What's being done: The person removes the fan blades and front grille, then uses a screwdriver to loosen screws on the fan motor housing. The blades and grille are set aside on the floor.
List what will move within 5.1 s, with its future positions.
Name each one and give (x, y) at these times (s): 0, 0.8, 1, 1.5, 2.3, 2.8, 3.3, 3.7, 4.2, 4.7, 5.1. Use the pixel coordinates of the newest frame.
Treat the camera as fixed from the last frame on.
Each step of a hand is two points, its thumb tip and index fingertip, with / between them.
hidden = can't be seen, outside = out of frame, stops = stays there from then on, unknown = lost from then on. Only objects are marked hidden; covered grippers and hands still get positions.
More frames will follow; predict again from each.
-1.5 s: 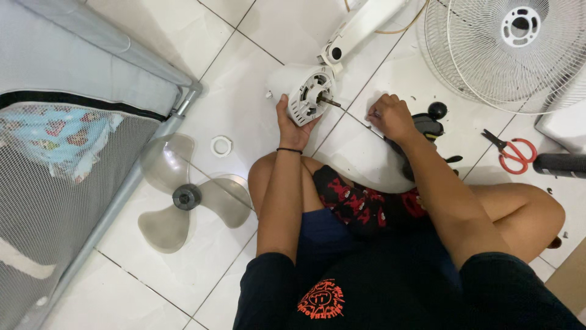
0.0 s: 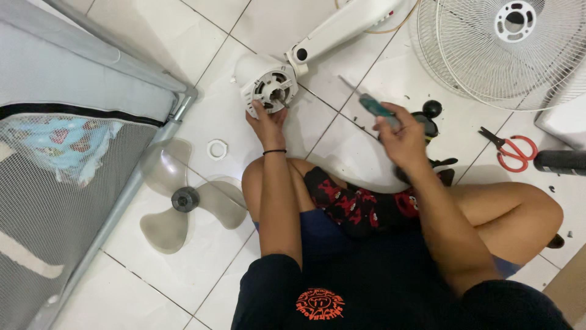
white fan motor housing: (266, 84) (271, 85) (276, 85) stops
teal and gray screwdriver: (374, 105) (321, 107) (310, 106) (306, 104) (311, 107) stops
left hand: (253, 102)/(250, 105) (257, 102)/(258, 106) (263, 100)/(258, 105) (269, 99)/(263, 103) (284, 101)/(273, 108) stops
right hand: (378, 119)/(381, 105) (325, 120)/(331, 104) (315, 118)/(322, 102) (308, 117)/(317, 105) (315, 119)/(319, 111) (319, 108)/(326, 96) (311, 125)/(312, 113) (316, 111)/(325, 111) (320, 113)/(337, 119) (311, 121)/(327, 103) (317, 124)/(318, 108)

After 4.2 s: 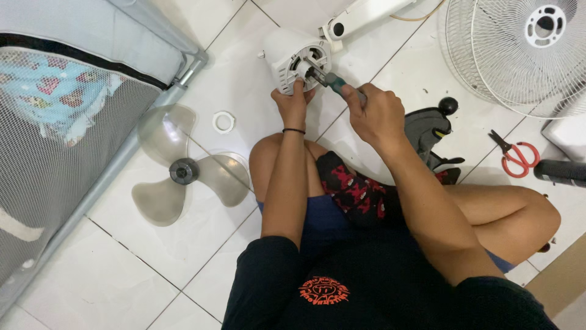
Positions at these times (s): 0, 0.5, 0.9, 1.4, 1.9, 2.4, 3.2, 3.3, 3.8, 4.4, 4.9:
right hand: (343, 92)/(359, 100) (335, 98)/(352, 81) (339, 103)/(342, 86) (340, 96)/(351, 100) (340, 91)/(350, 98) (338, 95)/(353, 84) (338, 91)/(358, 99) (338, 93)/(357, 104) (334, 99)/(352, 101) (335, 103)/(351, 80) (340, 98)/(355, 71)

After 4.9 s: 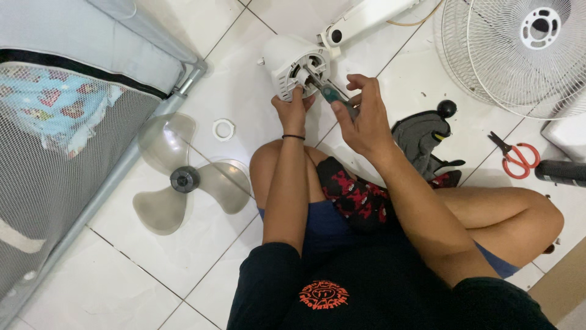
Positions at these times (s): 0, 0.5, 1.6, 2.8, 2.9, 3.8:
right hand: (336, 103)/(351, 76) (340, 104)/(349, 85) (347, 96)/(348, 116) (338, 103)/(349, 93) (339, 103)/(347, 96) (336, 106)/(344, 86)

